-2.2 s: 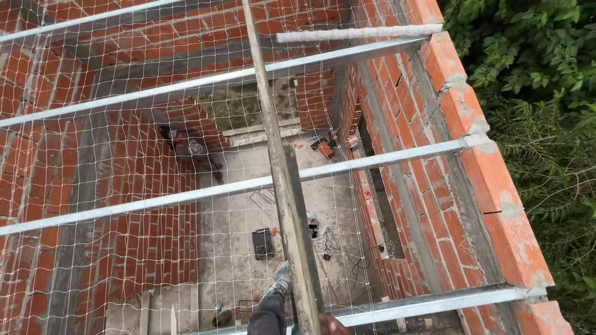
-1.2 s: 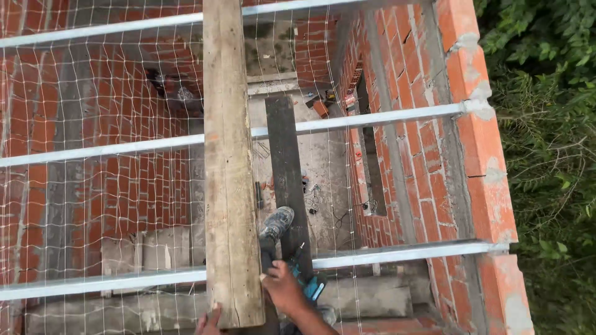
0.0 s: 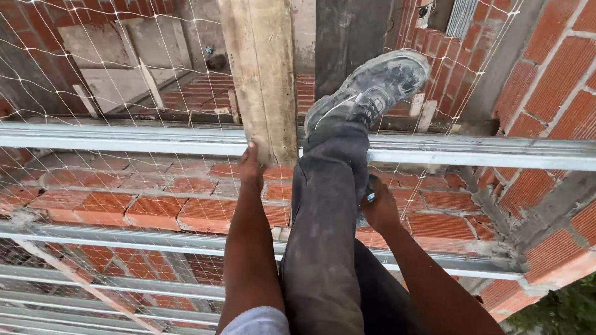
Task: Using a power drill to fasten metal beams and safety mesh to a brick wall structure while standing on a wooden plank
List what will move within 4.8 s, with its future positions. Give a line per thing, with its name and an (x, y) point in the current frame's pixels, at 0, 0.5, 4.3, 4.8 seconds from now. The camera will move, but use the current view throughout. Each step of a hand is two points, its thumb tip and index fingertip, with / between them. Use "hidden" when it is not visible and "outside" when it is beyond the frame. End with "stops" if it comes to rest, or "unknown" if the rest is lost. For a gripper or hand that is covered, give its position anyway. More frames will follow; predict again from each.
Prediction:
long light wooden plank: (256, 47) (253, 15) hidden hidden
left hand: (254, 141)/(251, 146) (276, 79)/(237, 66) unknown
right hand: (364, 198)/(366, 183) (325, 178)/(343, 164) unknown

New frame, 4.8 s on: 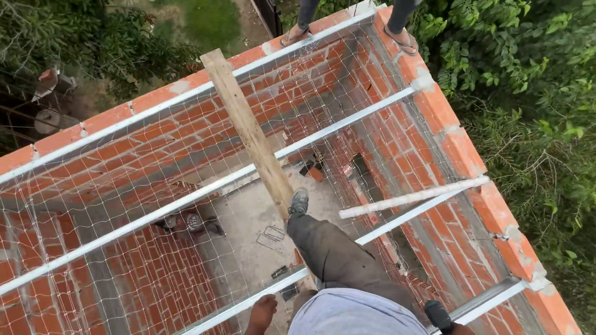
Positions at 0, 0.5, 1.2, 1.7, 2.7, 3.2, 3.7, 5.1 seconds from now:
teal and black cordless drill: hidden hidden (359, 225) (310, 188) hidden hidden (328, 192) (313, 159)
white safety mesh: (210, 219) (210, 219) (210, 219) (210, 219) (210, 219) (210, 219) (210, 219) (308, 134)
left hand: (278, 301)/(274, 302) (238, 229)/(241, 230) (227, 166)/(225, 169) (214, 135)/(211, 141) (225, 124)/(213, 125) (269, 132)/(271, 135) (311, 128)/(308, 135) (301, 134)/(300, 137)

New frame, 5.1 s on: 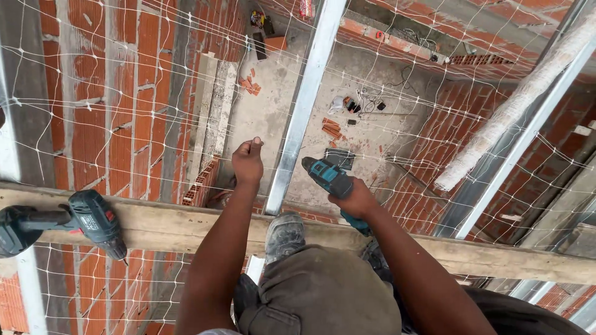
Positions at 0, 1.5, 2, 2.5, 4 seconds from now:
teal and black cordless drill: (332, 181) (359, 174) (343, 174) (350, 180) (345, 188)
white safety mesh: (265, 126) (280, 129) (283, 128) (293, 124) (293, 131)
left hand: (255, 141)/(260, 144) (277, 162)/(283, 160) (290, 150)/(287, 147) (302, 146)/(298, 143) (296, 145)/(293, 143)
right hand: (328, 197)/(335, 190) (351, 194)/(355, 175) (343, 194)/(346, 171) (344, 199)/(350, 177) (345, 205)/(345, 185)

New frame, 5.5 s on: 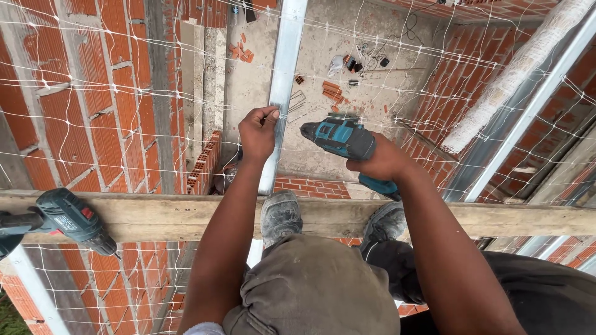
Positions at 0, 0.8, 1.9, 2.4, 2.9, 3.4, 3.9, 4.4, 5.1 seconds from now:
teal and black cordless drill: (346, 142) (351, 138) (333, 132) (349, 142) (341, 133) (339, 138) (329, 125) (328, 140) (339, 146)
white safety mesh: (270, 98) (267, 99) (269, 107) (268, 99) (271, 96) (273, 106) (271, 94) (268, 96) (270, 85)
left hand: (276, 112)/(276, 109) (266, 112)/(267, 111) (279, 134)/(274, 137) (282, 139)/(274, 142) (287, 144)/(281, 143) (292, 141)/(287, 140) (307, 145)/(303, 145) (284, 128)/(279, 127) (269, 120)/(270, 120)
right hand: (342, 164)/(348, 147) (339, 165)/(338, 142) (322, 154)/(307, 131) (333, 165)/(320, 150) (327, 157)/(314, 143) (324, 160)/(313, 149) (318, 149)/(312, 147) (316, 164)/(303, 151) (327, 166)/(318, 156)

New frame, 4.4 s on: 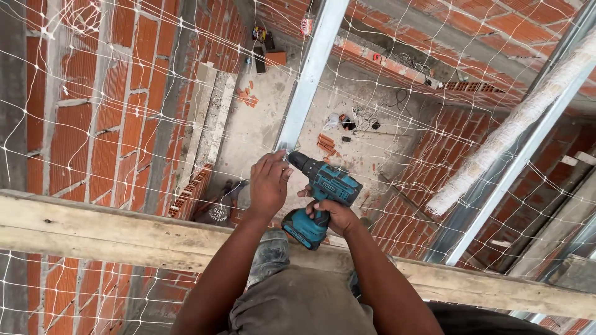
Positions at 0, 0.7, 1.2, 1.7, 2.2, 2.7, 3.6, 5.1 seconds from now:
teal and black cordless drill: (329, 186) (340, 193) (348, 187) (342, 191) (345, 193) (344, 193) (343, 191) (371, 179)
white safety mesh: (279, 140) (281, 130) (276, 126) (276, 126) (280, 129) (280, 130) (274, 127) (271, 127)
left hand: (292, 169)/(287, 168) (278, 161)/(278, 161) (279, 159)/(273, 164) (290, 161)/(282, 164) (300, 163)/(292, 159) (296, 164)/(290, 161) (295, 161)/(286, 158) (282, 159)/(278, 159)
right hand: (316, 207)/(304, 193) (327, 210)/(319, 199) (332, 206)/(328, 207) (330, 213)/(323, 209) (331, 212)/(326, 210) (330, 211)/(325, 205) (331, 211)/(326, 208) (350, 196)/(346, 174)

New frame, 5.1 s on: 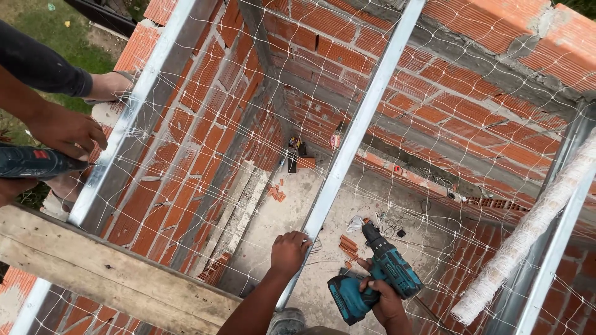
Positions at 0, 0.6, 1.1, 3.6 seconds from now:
teal and black cordless drill: (389, 269) (376, 271) (377, 271) outside
white safety mesh: (303, 214) (301, 212) (298, 213) (291, 209)
right hand: (369, 283)/(366, 262) (360, 288)/(351, 272) (360, 287)/(354, 271) outside

